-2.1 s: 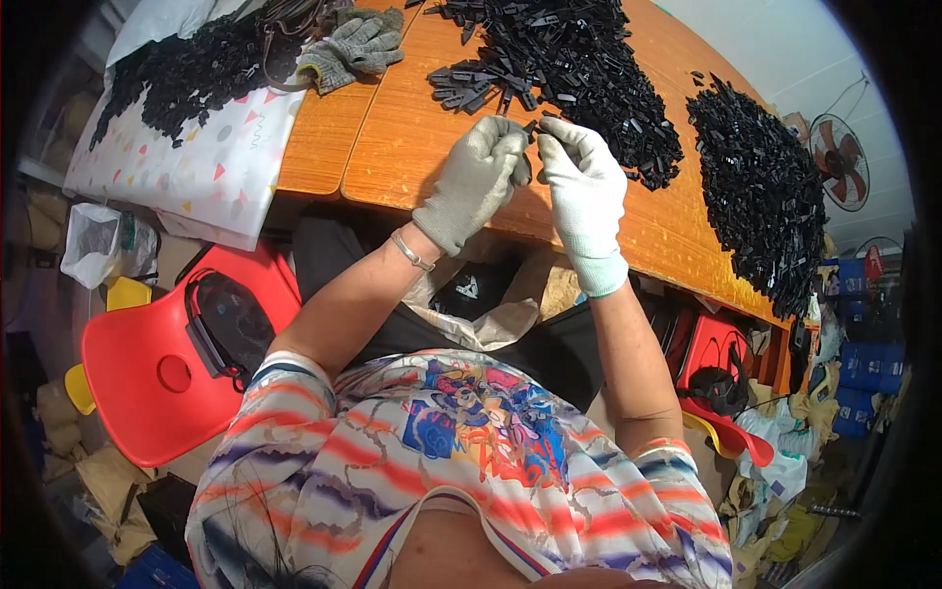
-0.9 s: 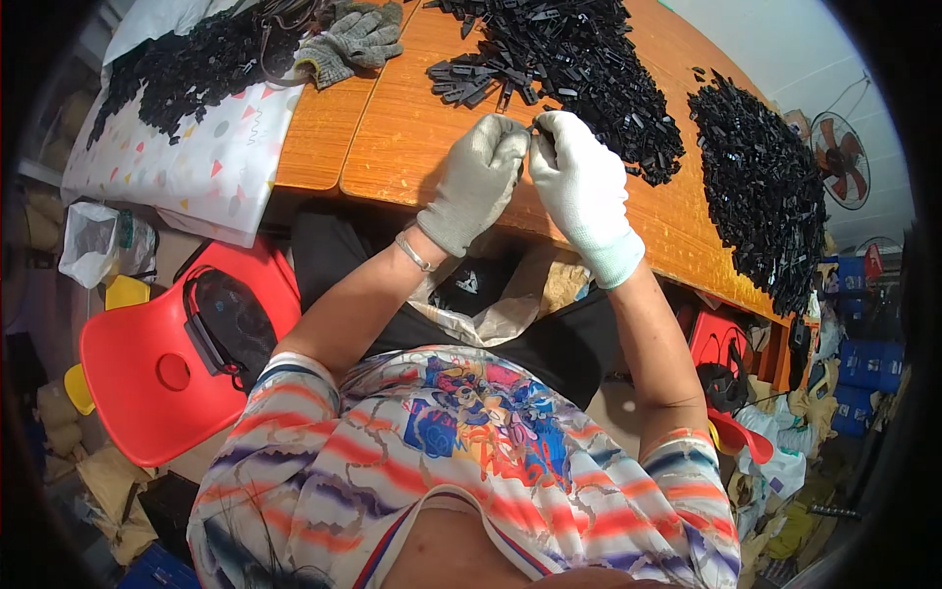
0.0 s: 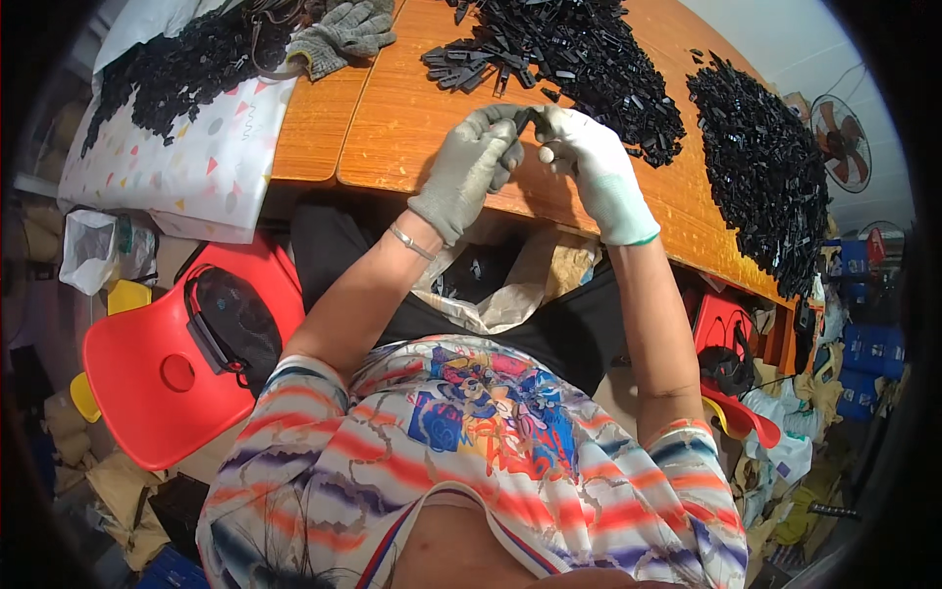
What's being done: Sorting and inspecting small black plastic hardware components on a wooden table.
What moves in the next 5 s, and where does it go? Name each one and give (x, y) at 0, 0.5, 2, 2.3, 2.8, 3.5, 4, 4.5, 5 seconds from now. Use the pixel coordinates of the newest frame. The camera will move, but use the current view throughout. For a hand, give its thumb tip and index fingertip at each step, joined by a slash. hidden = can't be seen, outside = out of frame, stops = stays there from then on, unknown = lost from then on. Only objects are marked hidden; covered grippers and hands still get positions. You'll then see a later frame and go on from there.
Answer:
long black plastic clip piece: hidden hidden (504, 87) (510, 94) (516, 85) (516, 93) (515, 97) (524, 98) (534, 99)
left hand: (510, 121)/(522, 120) (476, 230)/(483, 195) (519, 106)/(515, 82) (535, 110)/(529, 95) (505, 89)/(526, 80) (510, 102)/(522, 102) (509, 103)/(518, 102) (506, 102)/(514, 115) (522, 98)/(530, 109)
right hand: (553, 114)/(535, 123) (514, 168)/(517, 178) (528, 103)/(526, 98) (528, 90)/(521, 87) (535, 90)/(528, 79) (536, 87)/(532, 76) (531, 94)/(537, 83) (514, 115)/(520, 109) (552, 96)/(543, 91)

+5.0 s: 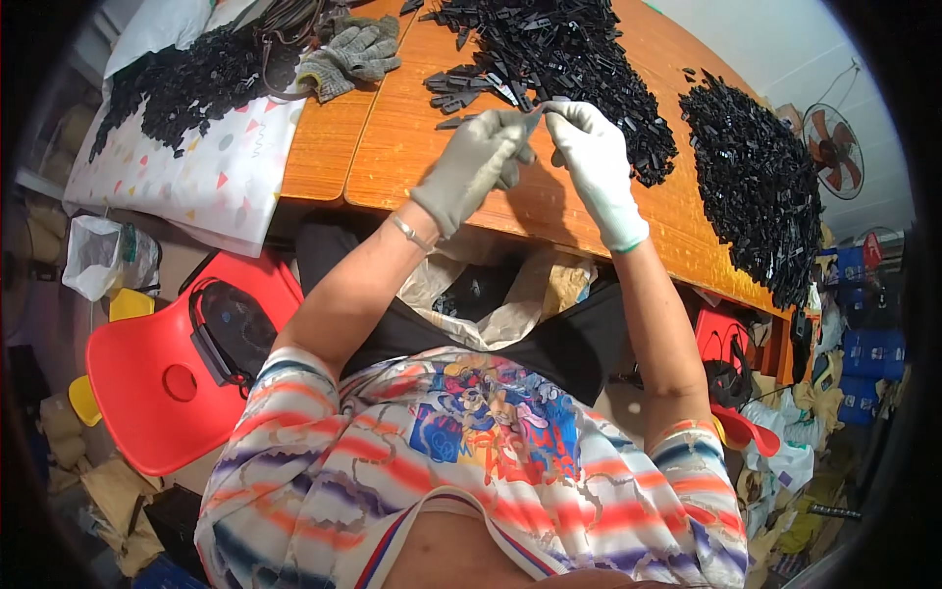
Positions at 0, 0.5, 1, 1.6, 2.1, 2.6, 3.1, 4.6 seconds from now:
long black plastic clip piece: (531, 122) (525, 179) hidden hidden hidden hidden hidden hidden
long black plastic clip piece: hidden (476, 151) (476, 151) (478, 158) (480, 170) (478, 167) (472, 164) (490, 147)
left hand: (520, 122)/(527, 132) (506, 192)/(522, 186) (461, 170)/(470, 150) (472, 162)/(462, 151) (472, 174)/(465, 164) (468, 174)/(462, 163) (465, 172)/(466, 150) (485, 156)/(498, 159)
right hand: (548, 119)/(540, 114) (518, 186)/(516, 207) (588, 166)/(587, 168) (560, 146)/(562, 145) (549, 151)/(564, 154) (554, 162)/(558, 162) (556, 160)/(555, 163) (509, 141)/(512, 135)

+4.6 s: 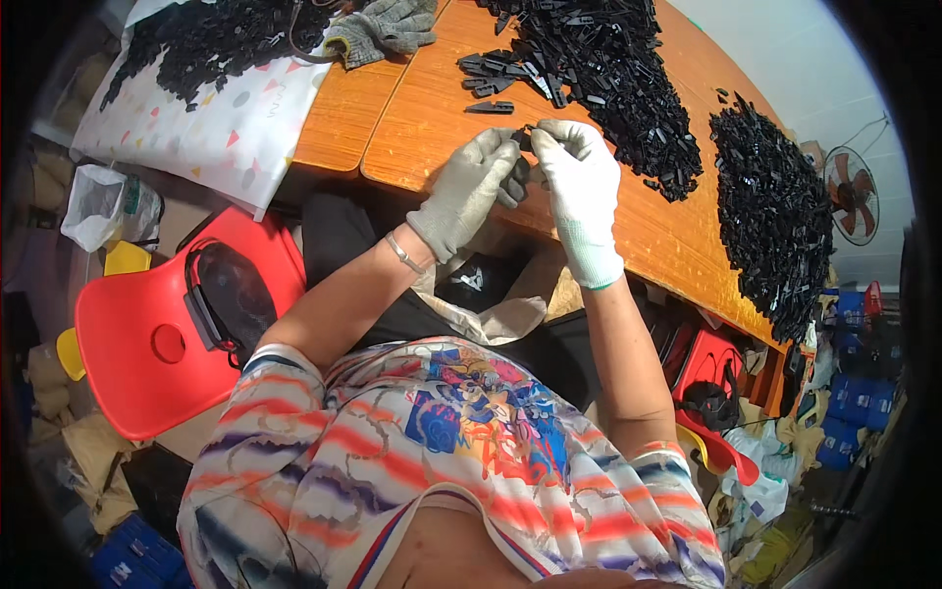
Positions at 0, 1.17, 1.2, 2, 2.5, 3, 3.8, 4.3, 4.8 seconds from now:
long black plastic clip piece: (489, 107) (489, 107) (489, 107) (489, 107) (489, 107) (502, 109) (506, 111) (526, 120) (525, 126)
small black plastic part: (577, 141) (577, 141) (577, 141) (577, 141) (577, 141) (568, 133) (576, 141) (541, 110) (534, 119)
left hand: (514, 147)/(526, 152) (516, 129)/(522, 152) (517, 128)/(522, 152) (529, 153)/(550, 152) (486, 213)/(498, 186) (488, 112)/(487, 100) (510, 124)/(502, 107) (518, 124)/(531, 134) (521, 130)/(528, 139)
right hand: (540, 135)/(543, 130) (521, 143)/(532, 137) (522, 142)/(532, 137) (540, 159)/(529, 169) (593, 153)/(592, 151) (561, 135)/(579, 140) (578, 148)/(575, 139) (550, 119)/(544, 107) (538, 127)/(537, 118)

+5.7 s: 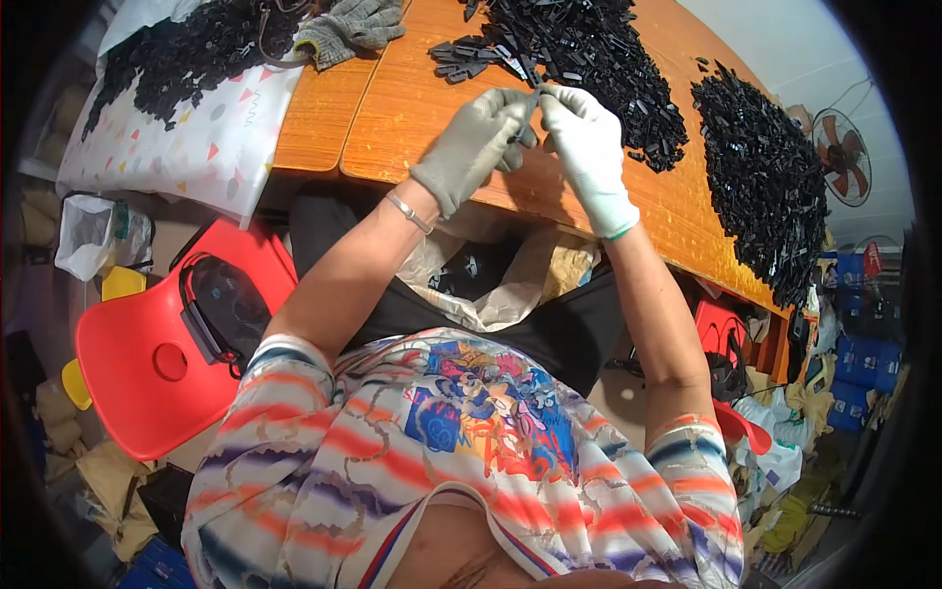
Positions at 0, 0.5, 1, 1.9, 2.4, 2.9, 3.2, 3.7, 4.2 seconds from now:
long black plastic clip piece: (531, 102) (505, 153) (510, 167) hidden hidden hidden hidden hidden hidden
long black plastic clip piece: hidden hidden hidden hidden hidden (475, 102) (480, 92) (477, 98) (491, 91)
left hand: (522, 104)/(529, 115) (501, 142)/(514, 133) (510, 162)/(530, 155) (444, 159)/(451, 142) (451, 81)/(448, 69) (456, 96)/(450, 84) (470, 95)/(469, 83) (460, 88)/(488, 91) (476, 93)/(486, 108)
right hand: (541, 98)/(535, 96) (519, 144)/(512, 148) (526, 154)/(517, 168) (589, 118)/(583, 107) (509, 111)/(521, 109) (511, 126)/(511, 122) (509, 118)/(504, 111) (518, 92)/(513, 88) (510, 84)/(509, 76)

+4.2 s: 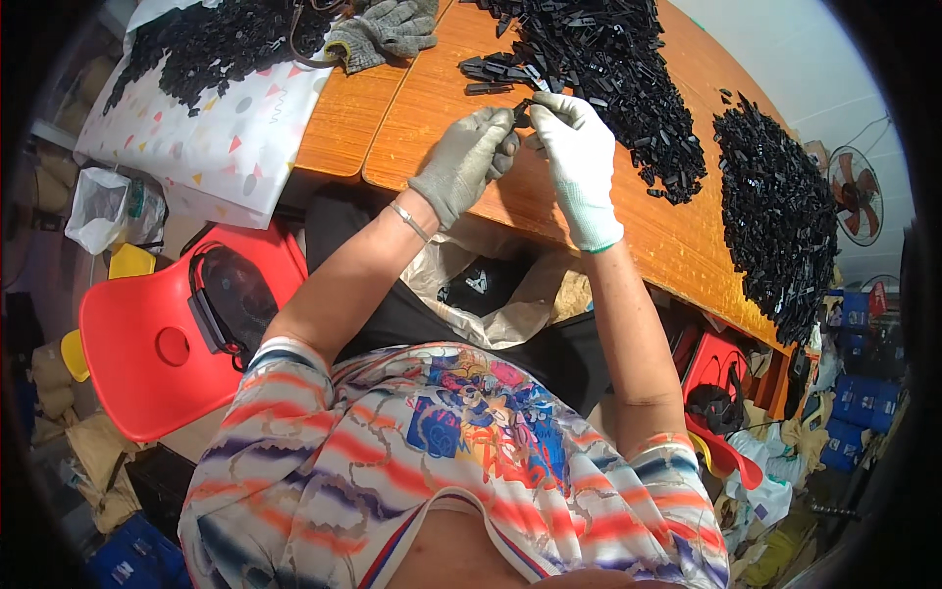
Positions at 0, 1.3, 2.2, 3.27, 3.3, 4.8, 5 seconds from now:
long black plastic clip piece: (520, 110) (536, 124) hidden hidden hidden hidden hidden
long black plastic clip piece: (487, 88) (487, 88) (487, 88) (506, 96) (507, 93) (529, 118) (528, 119)
left hand: (505, 112)/(513, 127) (530, 107)/(533, 131) (488, 219)/(494, 195) (500, 99)/(493, 84) (502, 98)/(496, 81) (524, 126)/(534, 131) (525, 126)/(534, 133)
right hand: (538, 105)/(538, 98) (545, 120)/(545, 118) (555, 157)/(555, 167) (551, 148)/(539, 159) (552, 147)/(539, 158) (546, 114)/(546, 106) (544, 115)/(543, 111)

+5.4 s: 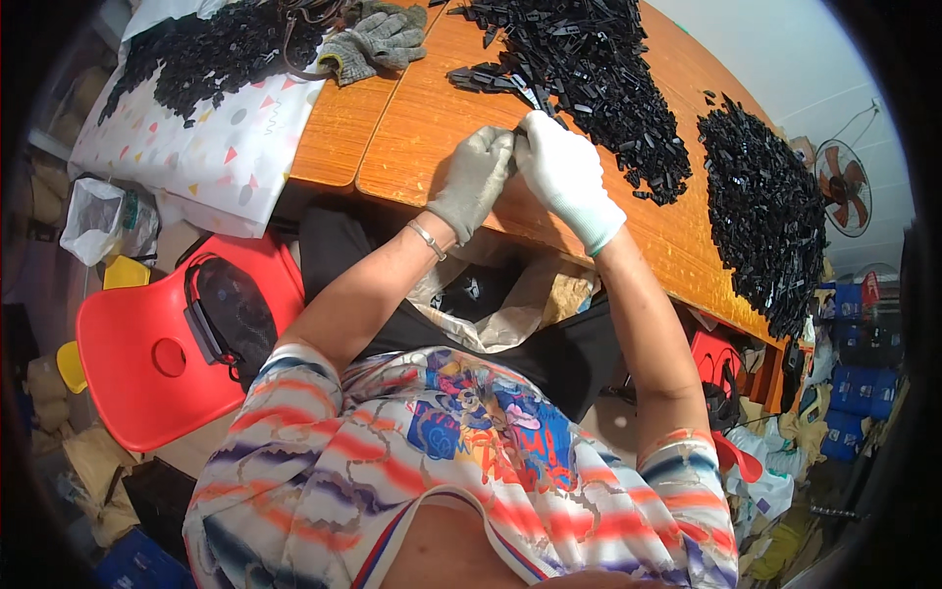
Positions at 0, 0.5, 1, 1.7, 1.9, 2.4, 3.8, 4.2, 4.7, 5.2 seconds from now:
long black plastic clip piece: (518, 133) (518, 150) (517, 167) hidden hidden hidden hidden hidden hidden hidden
left hand: (513, 135)/(518, 146) (506, 136)/(514, 158) (511, 149)/(520, 170) (509, 223)/(531, 219) (494, 243)/(507, 230) (465, 282)/(466, 268) (512, 95)/(514, 84) (522, 103)/(526, 92) (513, 140)/(533, 146) (526, 158)/(538, 161)
right hand: (519, 138)/(526, 133) (518, 147)/(526, 146) (547, 156)/(545, 160) (512, 224)/(508, 229) (517, 232)/(515, 235) (559, 151)/(561, 144) (564, 200)/(562, 201) (565, 197)/(558, 196) (561, 162)/(557, 148) (549, 155)/(549, 138)

